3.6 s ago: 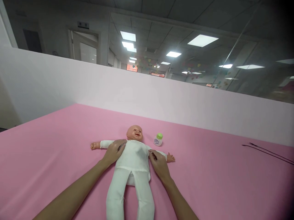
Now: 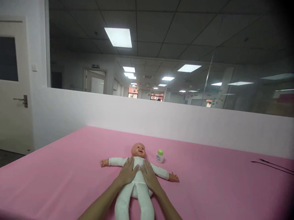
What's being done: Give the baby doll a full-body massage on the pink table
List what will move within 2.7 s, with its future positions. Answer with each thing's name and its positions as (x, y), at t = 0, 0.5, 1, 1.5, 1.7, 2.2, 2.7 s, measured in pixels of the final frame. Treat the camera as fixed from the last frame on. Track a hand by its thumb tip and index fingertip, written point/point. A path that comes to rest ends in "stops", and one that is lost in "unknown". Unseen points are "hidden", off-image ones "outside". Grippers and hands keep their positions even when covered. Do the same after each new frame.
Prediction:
baby doll in white outfit: (137, 173) (137, 172) (137, 175) (137, 177) (137, 176) (135, 178) (134, 180)
left hand: (138, 165)/(134, 158) (142, 183)/(136, 168) (133, 175)/(127, 166) (137, 167)/(132, 159) (132, 179)/(126, 170) outside outside
right hand: (141, 166)/(143, 160) (140, 182)/(140, 170) (145, 179)/(148, 170) (144, 171)/(145, 164) (151, 174)/(153, 167) (167, 176)/(173, 179) (168, 168)/(170, 174)

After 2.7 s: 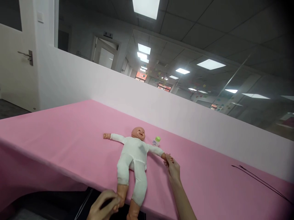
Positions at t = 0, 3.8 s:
left hand: (115, 201)/(121, 198) (126, 163)/(127, 165)
right hand: (166, 153)/(165, 157) (166, 149)/(164, 150)

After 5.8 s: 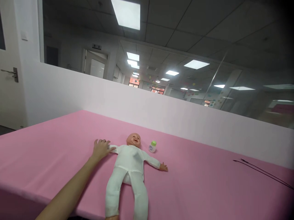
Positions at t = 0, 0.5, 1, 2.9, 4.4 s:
left hand: (114, 147)/(109, 144) (107, 145)/(105, 142) (121, 143)/(122, 142) (124, 149)/(122, 149) (114, 140)/(114, 143)

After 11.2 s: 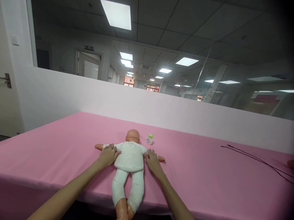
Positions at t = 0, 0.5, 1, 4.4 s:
left hand: (120, 151)/(118, 150) (127, 150)/(122, 145) (117, 151)/(114, 149) (129, 142)/(130, 142)
right hand: (145, 154)/(147, 150) (142, 154)/(143, 149) (145, 162)/(142, 159) (136, 143)/(134, 142)

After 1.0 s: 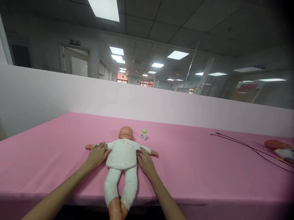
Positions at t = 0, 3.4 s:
left hand: (110, 150)/(107, 148) (122, 139)/(123, 139)
right hand: (139, 157)/(136, 154) (129, 139)/(127, 139)

